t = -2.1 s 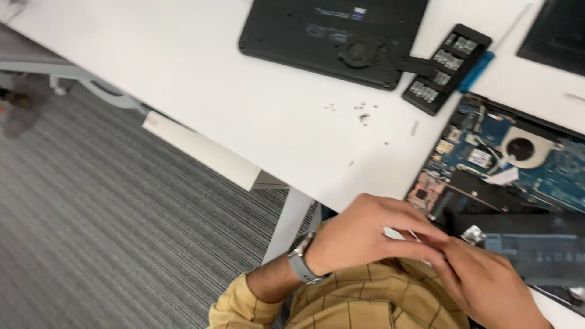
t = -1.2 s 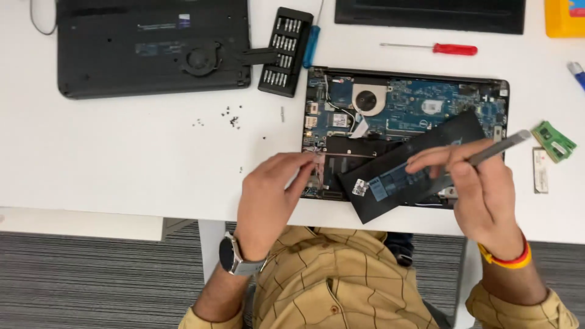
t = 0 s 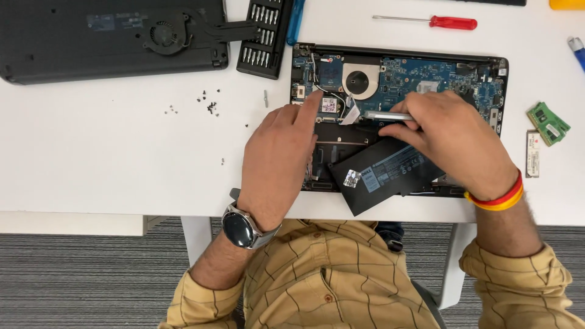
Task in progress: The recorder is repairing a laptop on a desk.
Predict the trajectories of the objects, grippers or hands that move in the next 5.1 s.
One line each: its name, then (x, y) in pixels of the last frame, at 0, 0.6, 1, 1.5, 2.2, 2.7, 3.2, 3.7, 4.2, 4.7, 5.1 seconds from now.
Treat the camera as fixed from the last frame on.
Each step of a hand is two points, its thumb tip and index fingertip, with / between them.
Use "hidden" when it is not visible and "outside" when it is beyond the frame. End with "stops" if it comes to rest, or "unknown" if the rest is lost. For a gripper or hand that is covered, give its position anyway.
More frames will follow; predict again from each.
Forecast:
silver precision screwdriver: (393, 116) (396, 116) (391, 125) (438, 67) outside (313, 15) (314, 22) (311, 2) outside outside outside
left hand: (312, 138)/(315, 91) (311, 139)/(316, 90) (317, 140)/(287, 88) (298, 109)/(291, 77) outside outside/(291, 14) (298, 7)/(294, 18) outside outside stops
right hand: (386, 136)/(408, 123) (385, 137)/(409, 120) (385, 133)/(403, 124) (404, 88)/(417, 94) (312, 13)/outside (311, 18)/(323, 4) (310, 16)/(310, 14) (306, 13)/outside (304, 16)/outside stops

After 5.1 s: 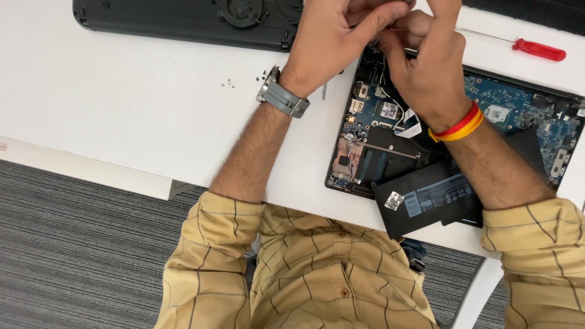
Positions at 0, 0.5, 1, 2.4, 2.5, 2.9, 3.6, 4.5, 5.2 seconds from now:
left hand: (393, 13)/outside (394, 16)/outside (395, 8)/outside (401, 11)/outside (405, 14)/outside (404, 12)/outside (412, 14)/outside (401, 13)/outside (399, 14)/outside
right hand: (387, 30)/outside (385, 31)/outside (385, 28)/outside (385, 27)/outside (385, 29)/(396, 8) (381, 26)/(378, 18) (383, 26)/(383, 22) (379, 35)/(381, 23) (373, 28)/(380, 17)

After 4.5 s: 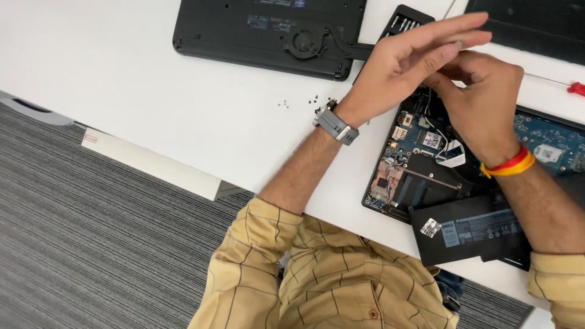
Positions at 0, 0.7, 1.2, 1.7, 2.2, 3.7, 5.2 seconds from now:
left hand: (452, 57)/(475, 24) (450, 57)/(458, 33) (445, 57)/(463, 31) (448, 54)/(461, 30) (454, 54)/(462, 25) (457, 53)/(461, 23) (451, 54)/(453, 38)
right hand: (430, 74)/(433, 65) (425, 69)/(432, 59) (427, 68)/(425, 60) (420, 70)/(429, 65) (426, 70)/(424, 64) (432, 65)/(443, 56) (429, 74)/(429, 69)

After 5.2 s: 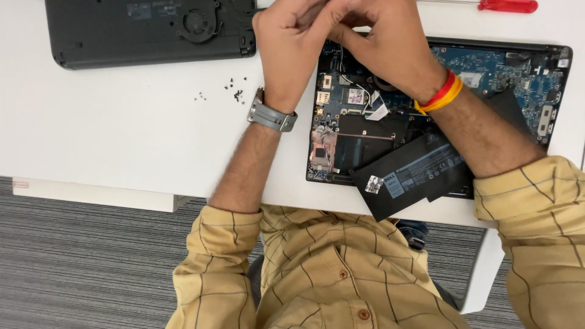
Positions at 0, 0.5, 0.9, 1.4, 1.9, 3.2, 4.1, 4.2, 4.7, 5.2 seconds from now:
silver precision screwdriver: hidden (372, 7) (371, 8) (370, 8) outside (433, 92) (455, 170) (463, 167) (528, 139) (472, 96)
white ribbon cable: (377, 110) (377, 110) (377, 110) (377, 110) (377, 110) (377, 110) (377, 110) (377, 110) (401, 100) (390, 92)
left hand: (338, 2)/outside (340, 39)/outside (337, 40)/outside (338, 39)/outside (320, 14)/outside (333, 190)/(346, 161) (343, 190)/(335, 166) (345, 189)/(339, 163) (397, 148)/(401, 110) (390, 112)/(386, 88)
right hand: (330, 28)/(327, 23) outside/(382, 1) unknown

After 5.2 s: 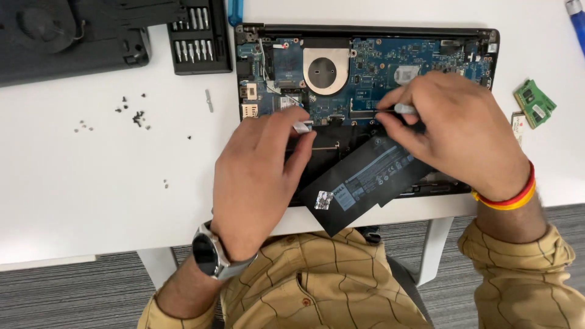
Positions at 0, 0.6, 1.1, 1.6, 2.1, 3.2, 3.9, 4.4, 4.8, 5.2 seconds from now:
silver precision screwdriver: (400, 109) (452, 100) (486, 93) (343, 164) (326, 210) (330, 207) (329, 204) stops
white ribbon cable: (303, 127) (297, 133) (306, 133) (286, 158) (286, 206) (291, 207) stops
left hand: (310, 139)/(300, 114) (311, 177)/(295, 158) (291, 182)/(294, 163) (286, 188)/(287, 174) (288, 199)/(284, 186) (268, 194)/(253, 177) (275, 195)/(243, 172) (269, 189)/(246, 167) (264, 188)/(245, 166) (274, 192)/(245, 165)
right hand: (382, 120)/(409, 111) (407, 95)/(444, 92) (431, 90)/(468, 89) (323, 169)/(352, 150) (295, 207)/(299, 179) (300, 190)/(304, 180) stops

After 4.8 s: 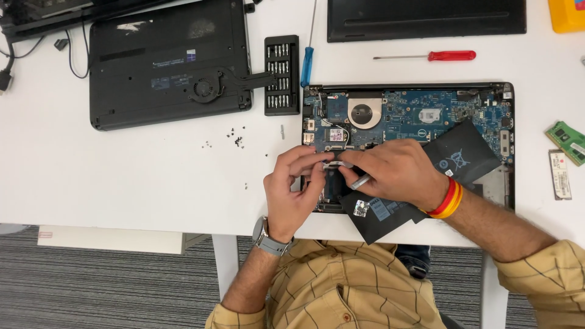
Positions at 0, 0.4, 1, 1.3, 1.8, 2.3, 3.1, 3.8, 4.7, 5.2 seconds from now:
silver precision screwdriver: (364, 179) (364, 179) (361, 183) (362, 184) (363, 183) (371, 185) hidden hidden (411, 204) (436, 233)
white ribbon cable: (336, 164) (338, 160) (333, 165) (334, 165) (337, 165) (349, 168) (353, 145) stops
left hand: (320, 166)/(309, 147) (327, 170)/(310, 145) (320, 167)/(311, 146) (319, 166)/(309, 147) (329, 169)/(308, 146) (317, 168)/(311, 155) (399, 317)/(414, 281) (384, 295)/(391, 263) (346, 243)/(359, 237) (360, 245)/(361, 235)
right hand: (344, 169)/(345, 158) (344, 169)/(347, 157) (341, 173)/(344, 161) (341, 173)/(344, 163) (342, 171)/(343, 160) (347, 179)/(348, 160) (390, 261)/(406, 281) (398, 268)/(399, 272) (452, 164)/(438, 157) (407, 226)/(406, 214)

